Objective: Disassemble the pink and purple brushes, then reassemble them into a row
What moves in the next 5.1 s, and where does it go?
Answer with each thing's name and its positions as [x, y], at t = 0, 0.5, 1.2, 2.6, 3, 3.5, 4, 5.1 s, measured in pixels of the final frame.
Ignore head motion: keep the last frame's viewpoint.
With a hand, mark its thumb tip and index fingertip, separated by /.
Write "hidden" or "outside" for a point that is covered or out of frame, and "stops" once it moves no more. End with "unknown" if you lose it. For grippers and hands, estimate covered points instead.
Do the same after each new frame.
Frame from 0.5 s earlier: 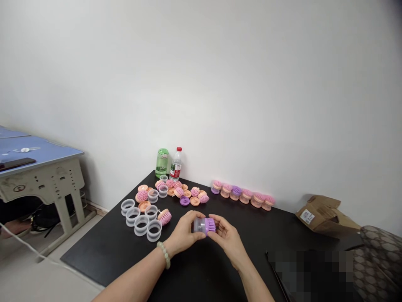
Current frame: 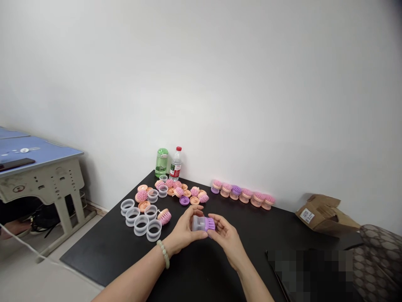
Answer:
purple brush head: [210, 224] [211, 223] [212, 222] [209, 224] [203, 219] [172, 195] [172, 192] [191, 216]
clear plastic brush body: [199, 223] [201, 224] [202, 222] [199, 224] [196, 222] [182, 201] [181, 198] [200, 221]
peach round cap: [195, 200] [195, 200] [195, 200] [195, 200] [195, 200] [195, 200] [195, 200] [214, 223]
left hand: [209, 235]/[203, 210] [205, 219]/[201, 219] [208, 231]/[204, 211] [206, 231]/[201, 214] [203, 233]/[202, 215] [181, 201]/[173, 188] [180, 196]/[173, 188] [202, 221]/[198, 214]
right hand: [206, 229]/[208, 216] [207, 228]/[209, 215] [210, 225]/[212, 214] [209, 226]/[211, 214] [208, 226]/[211, 214] [185, 233]/[178, 213] unknown

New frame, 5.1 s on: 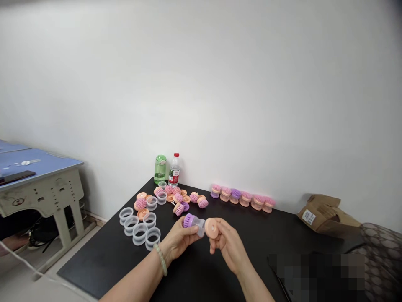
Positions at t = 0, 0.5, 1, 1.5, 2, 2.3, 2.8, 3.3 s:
peach round cap: [212, 228] [206, 226] [205, 224] [204, 226] [203, 230] [203, 230] [204, 226] [204, 227]
left hand: [200, 227]/[197, 220] [201, 228]/[199, 220] [201, 227]/[197, 218] [202, 229]/[198, 218] [203, 230]/[200, 224] [203, 230]/[200, 225] [205, 236]/[193, 218] [205, 235]/[194, 219]
right hand: [217, 219]/[209, 224] [211, 221]/[207, 224] [201, 228]/[203, 217] [202, 233]/[204, 218] [204, 236]/[203, 222] [203, 234]/[203, 222] [204, 230]/[205, 216] [203, 229]/[202, 219]

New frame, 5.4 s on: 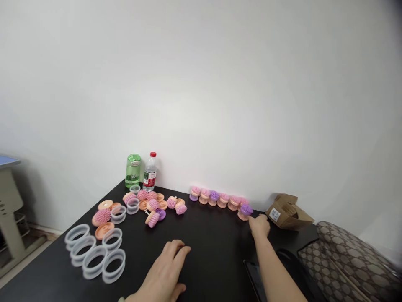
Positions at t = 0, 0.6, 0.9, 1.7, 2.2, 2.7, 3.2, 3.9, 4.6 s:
pink brush head: [180, 207] [177, 210] [178, 225] [202, 244] [193, 256] [183, 264] [183, 266] [181, 275] [180, 274]
clear plastic brush body: [114, 266] [114, 266] [114, 266] [160, 243] [169, 249] [169, 261] [168, 263] [166, 274] [166, 274]
left hand: [173, 289]/[191, 252] [176, 278]/[180, 253] [163, 260]/[161, 239] [158, 250]/[164, 238] [178, 265]/[175, 238] [182, 277]/[179, 250] [181, 279]/[176, 256] [175, 263]/[174, 262] [177, 255]/[175, 261]

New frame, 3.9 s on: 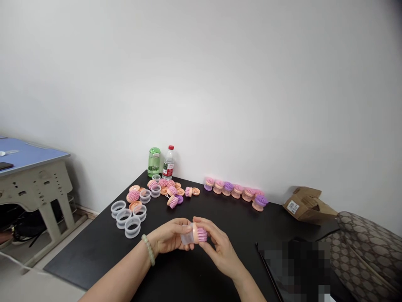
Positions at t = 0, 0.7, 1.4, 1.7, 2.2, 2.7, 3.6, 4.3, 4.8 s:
pink brush head: [200, 234] [199, 235] [204, 228] [204, 228] [204, 223] [168, 199] [165, 201] [183, 216] [184, 215]
clear plastic brush body: [187, 235] [187, 235] [194, 225] [194, 225] [193, 224] [176, 209] [177, 207] [192, 222] [192, 222]
peach round cap: [195, 191] [195, 191] [195, 191] [195, 191] [195, 191] [195, 191] [195, 195] [198, 226] [198, 224]
left hand: [194, 228]/[193, 230] [195, 223]/[193, 230] [193, 215]/[195, 222] [195, 222]/[195, 216] [199, 231]/[194, 221] [181, 207]/[174, 195] [179, 205]/[172, 198] [196, 228]/[187, 215] [195, 224]/[189, 216]
right hand: [200, 239]/[194, 226] [200, 238]/[193, 224] [205, 221]/[201, 222] [205, 221]/[201, 222] [204, 223]/[205, 215] [199, 222]/[200, 216] [196, 199]/[194, 196] [197, 234]/[199, 214] [195, 230]/[198, 216]

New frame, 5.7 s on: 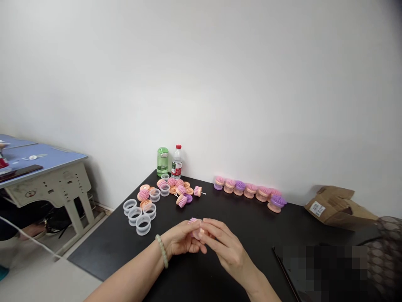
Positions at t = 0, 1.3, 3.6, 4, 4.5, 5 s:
pink brush head: [193, 221] [191, 218] [265, 195] stops
clear plastic brush body: [197, 232] [200, 222] [262, 201] stops
peach round cap: [202, 231] [205, 226] [261, 203] stops
pink brush head: [182, 200] [182, 200] [182, 200] [182, 200] [180, 201] [194, 213]
purple round cap: [188, 198] [188, 198] [188, 198] [188, 198] [186, 198] [188, 209]
left hand: [204, 222]/[205, 233] [206, 227]/[196, 219] [202, 250]/[210, 226] [202, 249]/[205, 235] [204, 253]/[199, 241] [198, 233]/[195, 227]
right hand: [210, 241]/[198, 233] [207, 228]/[207, 215] [254, 198]/[259, 197] [208, 211]/[207, 205] [181, 198]/[177, 195] [194, 210]/[194, 210]

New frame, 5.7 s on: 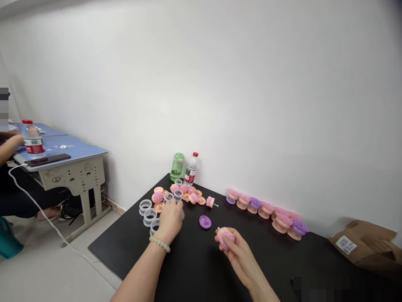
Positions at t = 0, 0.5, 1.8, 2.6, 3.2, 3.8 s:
pink brush head: [226, 237] [235, 239] [222, 242] [220, 246] [220, 242] [226, 239]
clear plastic brush body: [178, 215] [214, 232] [211, 240] [210, 244] [209, 238] [214, 237]
left hand: [177, 216]/[182, 209] [219, 233]/[215, 222] [224, 241]/[214, 235] [219, 227]/[212, 235] [219, 231]/[215, 231] [218, 224]/[221, 230]
right hand: [223, 232]/[221, 231] [236, 230]/[229, 224] [221, 246]/[218, 232] [218, 251]/[216, 241] [218, 246]/[220, 237] [222, 236]/[221, 232]

